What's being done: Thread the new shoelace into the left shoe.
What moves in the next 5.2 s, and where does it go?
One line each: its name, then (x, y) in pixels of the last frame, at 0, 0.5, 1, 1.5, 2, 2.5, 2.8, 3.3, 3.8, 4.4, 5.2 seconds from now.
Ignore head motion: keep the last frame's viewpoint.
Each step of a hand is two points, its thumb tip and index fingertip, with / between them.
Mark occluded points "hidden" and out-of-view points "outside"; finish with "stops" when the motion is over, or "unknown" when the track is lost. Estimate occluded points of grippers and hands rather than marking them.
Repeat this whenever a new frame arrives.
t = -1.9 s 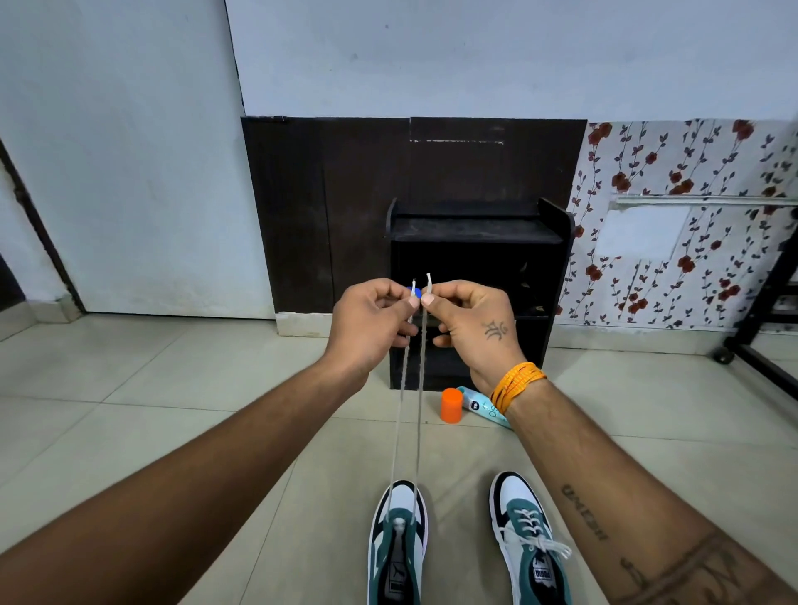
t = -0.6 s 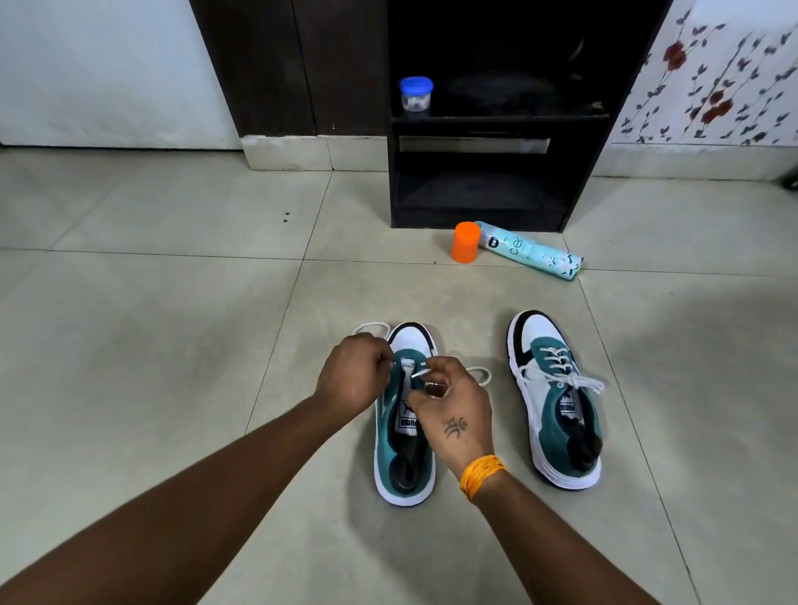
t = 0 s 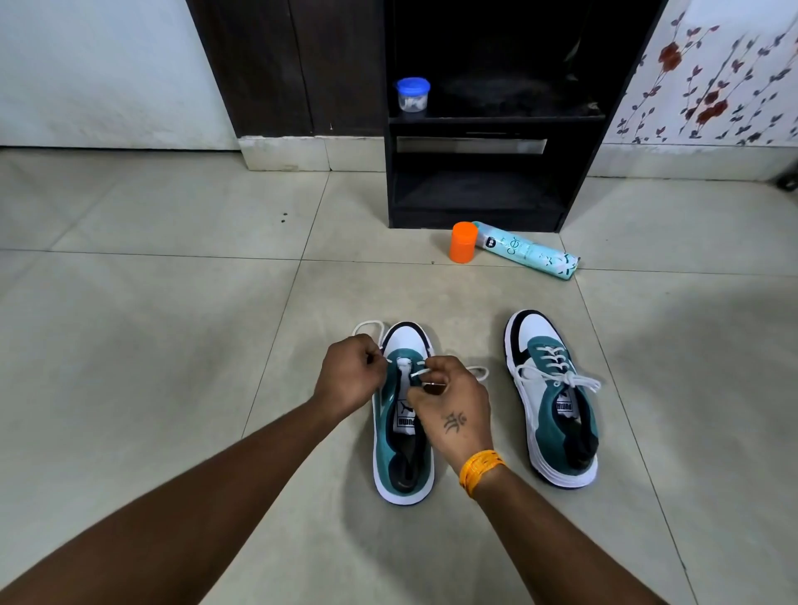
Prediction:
white shoelace: (416, 371) (398, 362) (442, 226) (434, 143) (435, 174) (405, 354) (399, 361) (398, 361) (391, 362) (359, 330) (391, 365)
teal and white sneaker: (404, 414) (404, 414) (404, 414) (404, 414) (404, 414) (404, 414) (404, 414) (398, 418) (405, 406) (407, 404) (384, 419)
left hand: (373, 360)/(379, 367) (374, 275)/(376, 242) (411, 60)/(418, 65) outside outside (365, 270)/(365, 274) (355, 378)/(362, 382) (403, 387)/(394, 378) (380, 373)/(388, 363) (378, 364)/(389, 364) (361, 390)/(355, 393)
right hand: (414, 385)/(422, 364) (426, 286)/(421, 284) (440, 70)/(434, 71) outside outside (445, 270)/(439, 271) (438, 359)/(433, 359) (418, 364)/(414, 364) (405, 371)/(400, 372) (399, 369)/(393, 368) (404, 396)/(403, 378)

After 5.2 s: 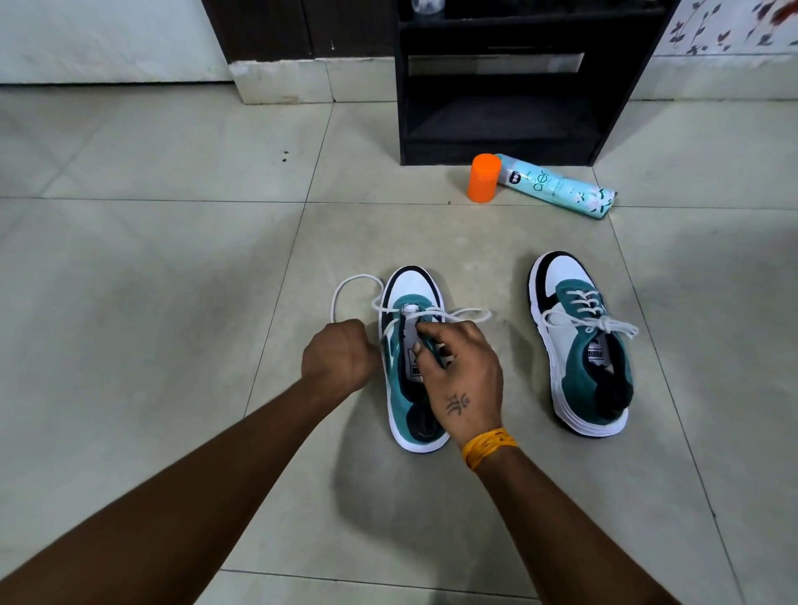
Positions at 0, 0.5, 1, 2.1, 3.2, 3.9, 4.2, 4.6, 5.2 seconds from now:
white shoelace: (407, 312) (412, 312) (406, 309) (393, 308) (384, 306) (387, 301) (384, 282) (370, 232) (362, 242)
left hand: (375, 338)/(368, 341) (389, 331)/(390, 333) (368, 335)/(364, 332) (361, 343)/(347, 340) (381, 324)/(384, 333) (381, 283)/(390, 289) (372, 233)/(388, 237) (348, 181)/(371, 187) (355, 175)/(379, 182)
right hand: (422, 343)/(420, 324) (428, 345)/(430, 326) (429, 343)/(430, 325) (427, 344)/(428, 325) (428, 346)/(427, 326) (432, 348)/(429, 327) (400, 295)/(408, 293) (383, 261)/(392, 271) (378, 243)/(388, 252)

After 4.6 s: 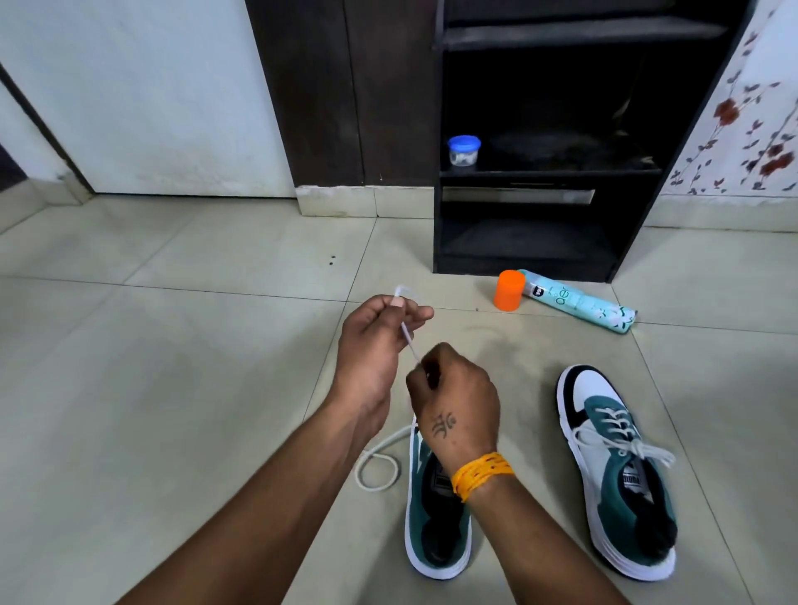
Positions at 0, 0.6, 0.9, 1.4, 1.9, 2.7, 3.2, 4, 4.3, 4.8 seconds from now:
white shoelace: (411, 347) (405, 356) (411, 333) (407, 346) (404, 356) (449, 418) (448, 424) (458, 420) (453, 420) (440, 416)
teal and white sneaker: (433, 475) (433, 475) (433, 475) (433, 475) (433, 475) (442, 473) (443, 479) (451, 473) stops
left hand: (397, 305)/(416, 312) (404, 301)/(424, 308) (408, 309)/(427, 315) (404, 308)/(421, 313) (401, 322)/(421, 324) (447, 396)/(453, 398) (440, 432)/(440, 435) (447, 419)/(454, 420) (443, 426)/(449, 416) (430, 447)/(421, 451)
right hand: (420, 371)/(428, 381) (418, 357)/(427, 366) (414, 339)/(420, 348) (406, 365)/(414, 375) (404, 369)/(410, 387) (440, 454)/(459, 427) (463, 454)/(465, 437) (480, 435)/(468, 425) (474, 428)/(466, 430) (476, 434)/(475, 434)

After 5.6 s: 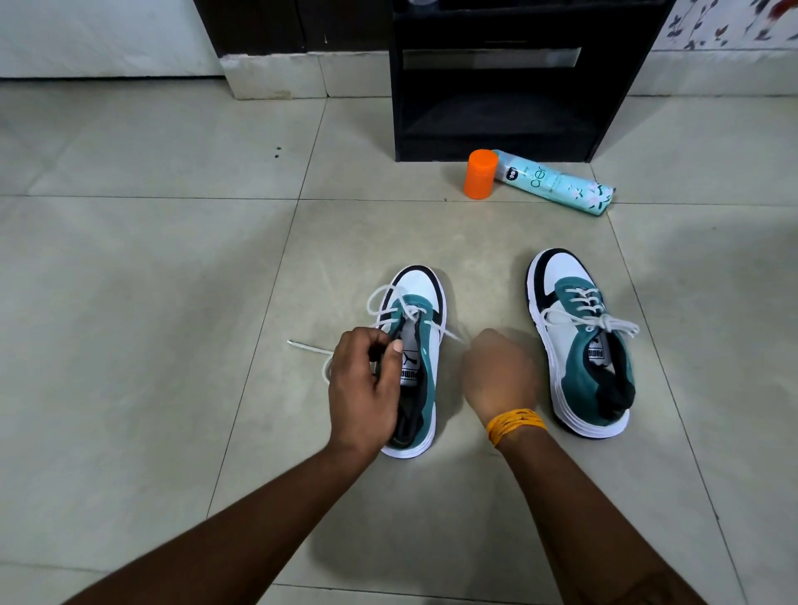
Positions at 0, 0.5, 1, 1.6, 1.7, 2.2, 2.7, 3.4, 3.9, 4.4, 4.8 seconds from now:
white shoelace: (404, 308) (405, 311) (405, 315) (406, 314) (407, 313) (430, 312) (415, 304) (397, 294) (397, 296) (415, 307) (411, 310)
left hand: (390, 344)/(388, 349) (391, 342)/(388, 347) (390, 341)/(385, 348) (390, 342)/(385, 347) (392, 341)/(386, 341) (423, 313)/(429, 311) (394, 291)/(399, 290) (400, 294)/(397, 296) (405, 296)/(405, 293) (403, 304)/(399, 305) (399, 337)/(396, 320)
right hand: (475, 346)/(475, 344) (475, 347)/(476, 345) (458, 336)/(457, 328) (451, 332)/(450, 333) (454, 331)/(450, 332) (443, 308)/(441, 310) (439, 305)/(436, 316) (436, 307)/(434, 297) (416, 304)/(411, 295) (435, 310)/(421, 282) (429, 313)/(421, 309)

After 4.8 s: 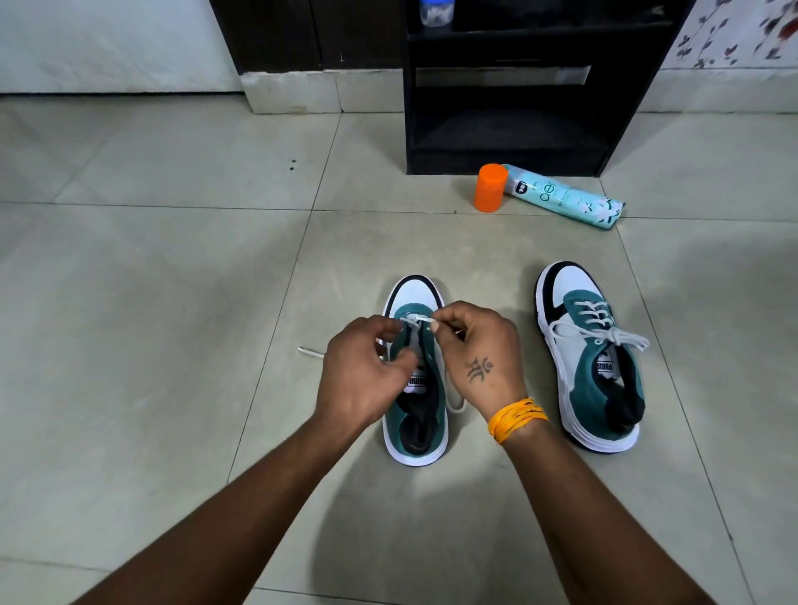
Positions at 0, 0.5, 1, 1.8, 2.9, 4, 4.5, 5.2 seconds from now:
white shoelace: (420, 319) (409, 328) (404, 324) (409, 329) (408, 329) (398, 330) (397, 332) (383, 311)
left hand: (409, 346)/(406, 329) (392, 337)/(400, 332) (392, 330)/(400, 333) (383, 350)/(387, 351) (377, 343)/(376, 346) (381, 341)/(379, 357) (382, 334)/(388, 335) (365, 300)/(366, 316)
right hand: (438, 323)/(431, 319) (421, 334)/(416, 332) (411, 337)/(404, 337) (423, 367)/(431, 352) (426, 366)/(432, 352) (426, 367)/(432, 352) (431, 366)/(435, 354) (431, 349)/(439, 339)

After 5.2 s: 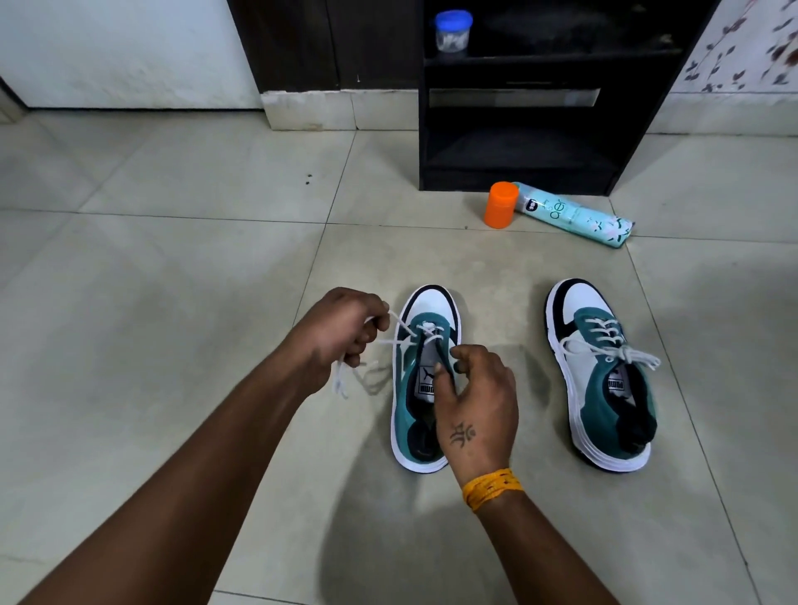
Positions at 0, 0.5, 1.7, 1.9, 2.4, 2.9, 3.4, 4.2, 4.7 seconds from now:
white shoelace: (398, 323) (384, 277) (395, 282) (396, 285) (400, 328) (436, 333) (427, 321) (431, 323) (428, 334)
left hand: (380, 312)/(381, 327) (364, 262)/(364, 282) (384, 279)/(395, 286) (381, 271)/(394, 270) (392, 298)/(396, 299) (431, 346)/(434, 344) (423, 346)/(427, 350) (425, 345)/(438, 337) (422, 369)/(407, 372)
right hand: (443, 361)/(451, 352) (410, 303)/(408, 307) (414, 292)/(407, 295) (413, 299)/(406, 299) (451, 339)/(452, 330) (439, 371)/(445, 356) (439, 373)/(443, 353) (453, 343)/(444, 340) (501, 356)/(494, 356)

